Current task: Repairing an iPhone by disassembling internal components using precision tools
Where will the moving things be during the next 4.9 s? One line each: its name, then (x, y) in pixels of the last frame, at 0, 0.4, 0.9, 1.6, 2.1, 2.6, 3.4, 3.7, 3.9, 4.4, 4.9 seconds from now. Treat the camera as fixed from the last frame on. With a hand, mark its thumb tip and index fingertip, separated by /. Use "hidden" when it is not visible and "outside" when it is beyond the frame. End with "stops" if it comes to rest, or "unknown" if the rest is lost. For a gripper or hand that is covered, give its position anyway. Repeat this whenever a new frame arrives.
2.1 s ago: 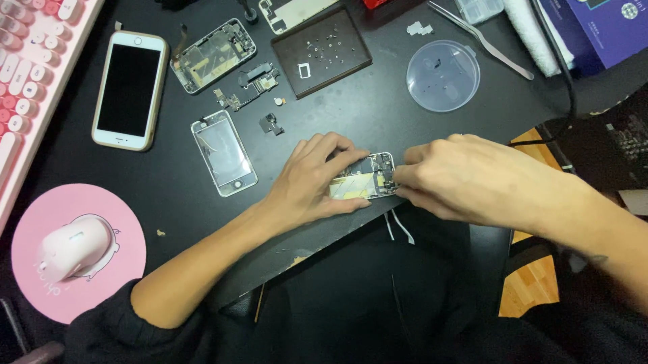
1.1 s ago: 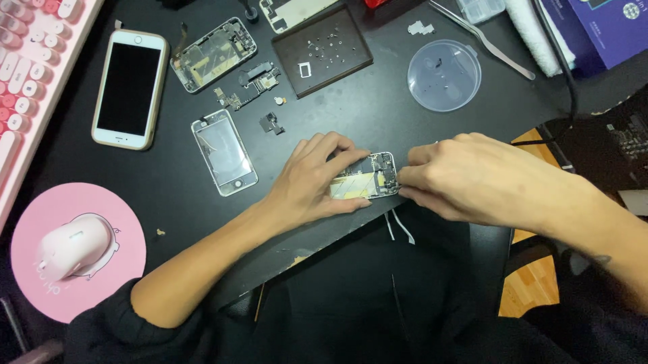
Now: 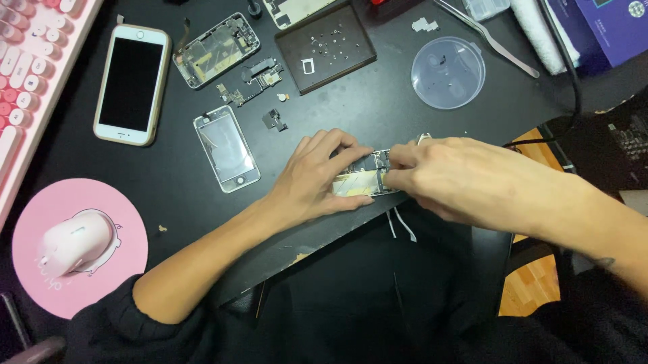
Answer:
right hand: (422, 191)/(413, 193) (403, 182)/(425, 180) (409, 184)/(411, 178) (412, 201)/(411, 184) (411, 195)/(425, 188) (409, 196)/(423, 189) (410, 194)/(426, 187) (411, 194)/(423, 186) (411, 193)/(424, 186) (428, 192)/(427, 197) (426, 195)/(427, 201)

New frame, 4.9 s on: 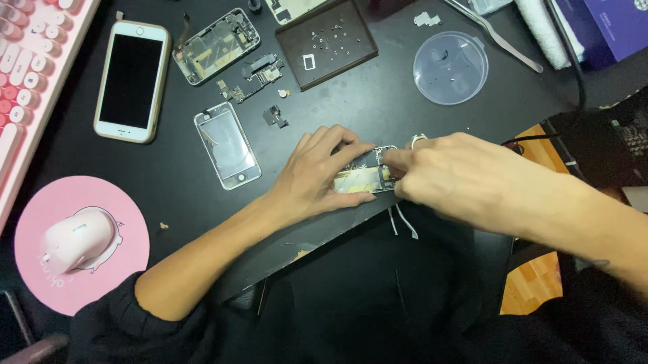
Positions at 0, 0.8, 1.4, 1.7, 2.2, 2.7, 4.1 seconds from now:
opened iPhone body with logic board: (361, 171) (362, 170) (362, 170) (362, 171) (363, 170) (363, 170) (372, 178)
silver precision screwdriver: hidden hidden (499, 66) (498, 80) (498, 80) (491, 84) (410, 125)
left hand: (372, 197)/(373, 147) (373, 197)/(371, 147) (372, 197)/(371, 147) (372, 197)/(372, 147) (373, 197)/(372, 146) (372, 194)/(371, 147) (383, 205)/(377, 152)
right hand: (428, 190)/(429, 197) (464, 173)/(439, 170) (499, 82)/(479, 54) (496, 93)/(474, 67) (496, 89)/(469, 65) (474, 98)/(463, 65) (407, 185)/(404, 169)

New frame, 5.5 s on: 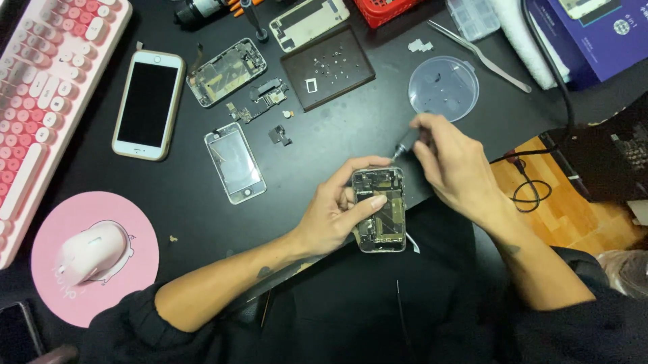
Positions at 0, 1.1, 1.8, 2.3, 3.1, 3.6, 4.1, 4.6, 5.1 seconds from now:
opened iPhone body with logic board: (380, 209) (378, 214) (397, 249) (404, 244) (405, 242) (405, 246) (403, 247) (398, 247) (396, 247)
silver precision screwdriver: (407, 143) (382, 112) stops
left hand: (381, 197)/(376, 144) (387, 198)/(393, 165) (404, 226)/(419, 196) (403, 230)/(417, 194) (399, 231)/(412, 193) (399, 235)/(413, 197) (397, 231)/(407, 188) (390, 221)/(411, 181) (386, 219)/(414, 184)
right hand: (417, 144)/(410, 126) (410, 169)/(404, 167) (424, 223)/(417, 204) (423, 215)/(417, 211) (418, 220)/(421, 220) (418, 224)/(421, 224) (420, 228)/(420, 225) (419, 225)/(417, 217) (418, 225)/(416, 218)

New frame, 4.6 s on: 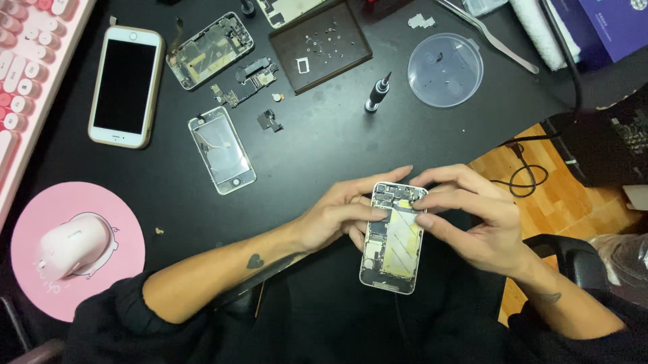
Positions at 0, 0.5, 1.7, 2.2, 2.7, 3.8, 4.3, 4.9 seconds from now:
left hand: (385, 211)/(407, 168) (380, 209)/(410, 170) (398, 229)/(417, 172) (395, 231)/(412, 176) (392, 231)/(414, 186) (393, 226)/(417, 183) (400, 229)/(421, 226) (402, 235)/(422, 215)
right hand: (415, 215)/(413, 207) (414, 215)/(412, 208) (423, 210)/(418, 208) (420, 215)/(417, 210) (417, 218)/(414, 214) (410, 216)/(411, 207) (417, 217)/(421, 211) (429, 221)/(413, 205)

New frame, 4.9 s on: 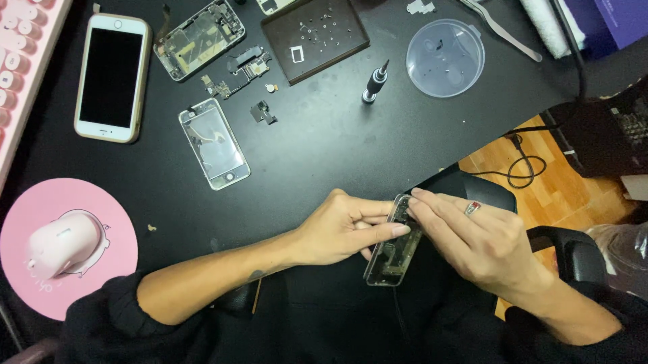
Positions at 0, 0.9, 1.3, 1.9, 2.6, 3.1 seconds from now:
left hand: (401, 231)/(421, 210) (399, 222)/(418, 202) (401, 224)/(419, 204) (398, 217)/(416, 205) stops
right hand: (429, 218)/(412, 201) (423, 213)/(409, 194) (423, 215)/(407, 194) (429, 211)/(415, 193) (426, 203)/(423, 196) (426, 196)/(424, 193)

